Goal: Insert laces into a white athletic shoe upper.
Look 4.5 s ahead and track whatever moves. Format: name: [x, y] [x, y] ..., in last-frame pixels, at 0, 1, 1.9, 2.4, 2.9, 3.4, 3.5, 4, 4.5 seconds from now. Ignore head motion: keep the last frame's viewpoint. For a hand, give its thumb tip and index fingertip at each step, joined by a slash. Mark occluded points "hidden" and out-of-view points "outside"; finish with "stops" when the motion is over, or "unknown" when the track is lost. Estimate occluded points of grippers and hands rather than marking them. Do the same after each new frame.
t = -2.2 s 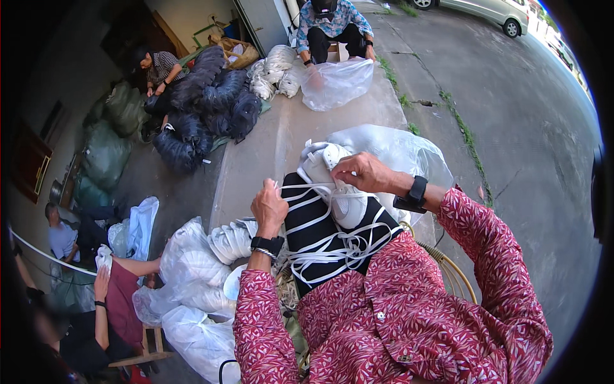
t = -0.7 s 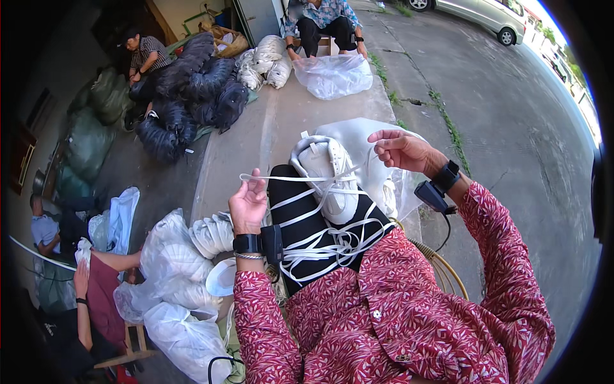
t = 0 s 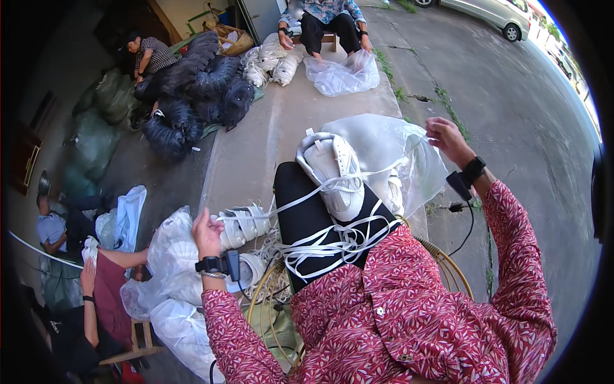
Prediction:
white shoelace: [338, 180] [338, 183] [342, 180] [336, 182] [325, 181] [320, 179] [328, 178] [346, 172] [334, 175]
left hand: [202, 213]/[207, 216] [327, 189]/[327, 184] [323, 185]/[324, 181] [313, 186]/[317, 175] [299, 183]/[297, 178] [291, 182]/[289, 179] [317, 181]/[312, 175] [326, 183]/[323, 175] [282, 168]/[283, 165]
right hand: [431, 123]/[428, 122] [346, 176]/[343, 172] [355, 167]/[361, 162] [357, 164]/[364, 160] [344, 165]/[339, 161] [346, 157]/[337, 152] [347, 156]/[338, 151] [381, 148]/[376, 147] [491, 126]/[489, 124]

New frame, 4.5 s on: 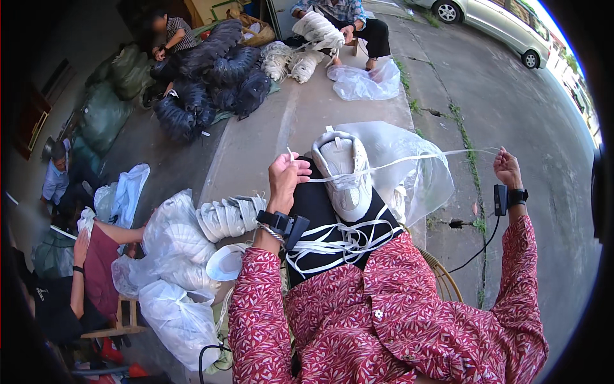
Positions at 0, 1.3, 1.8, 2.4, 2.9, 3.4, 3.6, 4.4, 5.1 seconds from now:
white shoelace: [345, 176] [339, 184] [349, 182] [332, 193] [335, 192] [338, 193] [348, 186] [347, 185] [350, 194]
left hand: [297, 161]/[298, 158] [314, 187]/[314, 193] [320, 180]/[321, 161] [321, 185]/[319, 182] [328, 188]/[323, 184] [331, 192]/[327, 182] [333, 192]/[328, 178] [414, 229]/[403, 232] [345, 188]/[347, 186]
right hand: [501, 149]/[499, 147] [468, 193]/[467, 189] [357, 157]/[356, 153] [336, 182]/[334, 176] [344, 188]/[340, 183] [348, 185]/[344, 179] [366, 169]/[365, 163] [384, 182]/[385, 179] [359, 187]/[359, 180]

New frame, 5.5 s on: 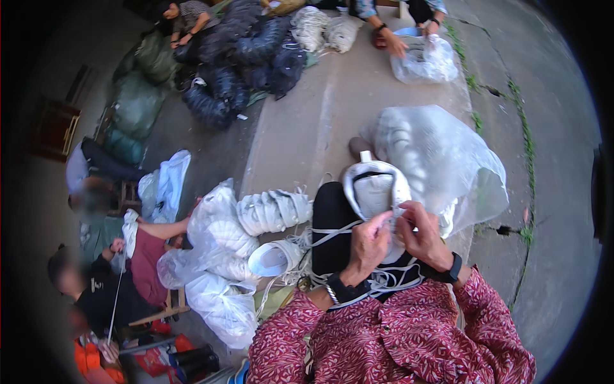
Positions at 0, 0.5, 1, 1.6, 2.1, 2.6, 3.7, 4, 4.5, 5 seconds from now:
white athletic shoe upper: [378, 204] [382, 203] [383, 203] [380, 205] [383, 204] [387, 214] [382, 210] [381, 208] [383, 205] [381, 200]
white shoelace: [391, 225] [357, 226] [355, 226] [349, 230] [404, 224] [386, 219] [385, 215] [387, 219] [382, 215] [379, 205]
left hand: [387, 224]/[391, 213] [396, 224]/[399, 211] [398, 225]/[400, 211] [391, 210]/[389, 203] [399, 209]/[399, 206] [337, 206]/[336, 201] [273, 204]/[279, 205] [218, 229]/[223, 226] [356, 191]/[351, 183] [355, 175]/[349, 173]
right hand: [403, 220]/[402, 207] [409, 218]/[398, 202] [407, 223]/[396, 200] [406, 215]/[398, 201] [411, 214]/[410, 207] [411, 217]/[414, 214] [525, 151]/[523, 156] [474, 155]/[466, 162] [374, 152]/[382, 158] [370, 139]/[376, 144]

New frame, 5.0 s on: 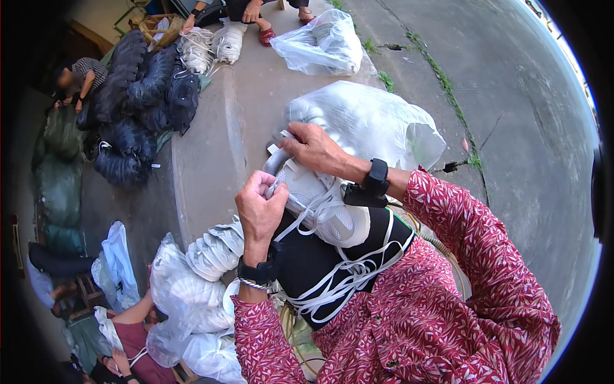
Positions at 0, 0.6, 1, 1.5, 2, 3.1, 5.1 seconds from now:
white shoelace: [319, 203] [323, 206] [323, 199] [327, 189] [323, 199] [317, 201] [323, 197]
left hand: [282, 183]/[275, 184] [289, 194]/[283, 191] [302, 224]/[293, 218] [235, 246]/[227, 244] [313, 208]/[308, 203] [305, 206]/[298, 198] [246, 250]/[241, 242]
right hand: [283, 140]/[291, 142] [298, 149]/[302, 152] [345, 108]/[337, 117] [459, 72]/[455, 73] [332, 196]/[334, 191] [329, 193]/[332, 186] [480, 78]/[474, 83]

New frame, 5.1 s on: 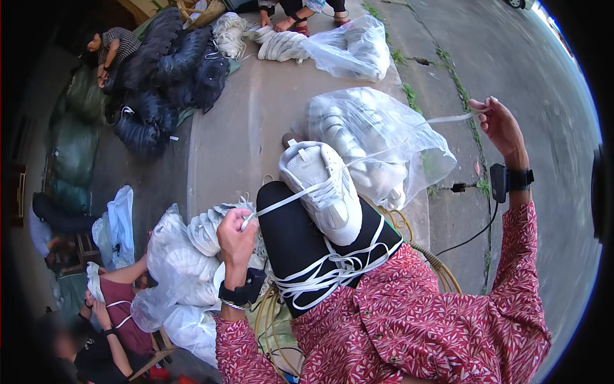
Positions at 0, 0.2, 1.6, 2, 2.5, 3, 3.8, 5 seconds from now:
white shoelace: [324, 185] [326, 183] [324, 192] [323, 191] [333, 189] [300, 201] [341, 193] [317, 195]
left hand: [245, 226]/[241, 218] [283, 198]/[283, 193] [299, 195]/[293, 185] [290, 195]/[293, 180] [310, 185]/[300, 181] [363, 198]/[361, 192] [337, 172]/[337, 171] [304, 192]/[304, 193]
right hand: [493, 97]/[487, 102] [518, 103]/[512, 107] [346, 176]/[347, 189] [340, 174]/[343, 184] [346, 174]/[351, 174] [342, 167]/[334, 155] [352, 176]/[348, 169] [320, 187]/[319, 182]

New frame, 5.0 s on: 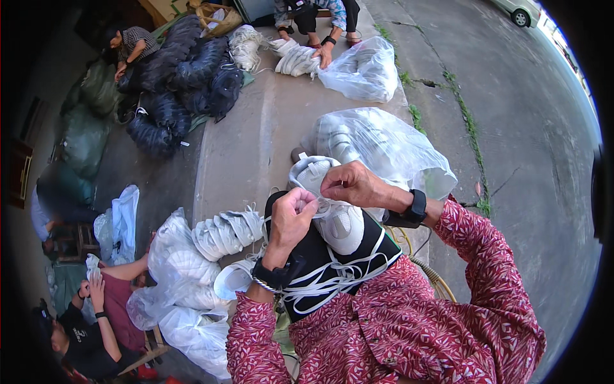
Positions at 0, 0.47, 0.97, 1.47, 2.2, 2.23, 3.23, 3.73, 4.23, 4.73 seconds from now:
white shoelace: [324, 205] [331, 206] [330, 209] [330, 210] [347, 212] [348, 212] [295, 228] [316, 207] [314, 206] [332, 206]
left hand: [312, 202]/[312, 202] [321, 205]/[317, 204] [313, 198]/[309, 199] [314, 199]/[310, 199] [330, 192]/[329, 187] [331, 193]/[329, 188] [333, 229]/[334, 221] [329, 225]/[330, 223] [343, 231]/[342, 232] [311, 196]/[308, 192]
right hand: [327, 197]/[327, 193] [338, 187]/[340, 181] [336, 191]/[338, 188] [335, 193]/[336, 185] [341, 188]/[342, 181] [340, 188]/[341, 181] [303, 217]/[299, 208] [316, 171]/[312, 159] [328, 185]/[320, 166] [328, 188]/[319, 167]

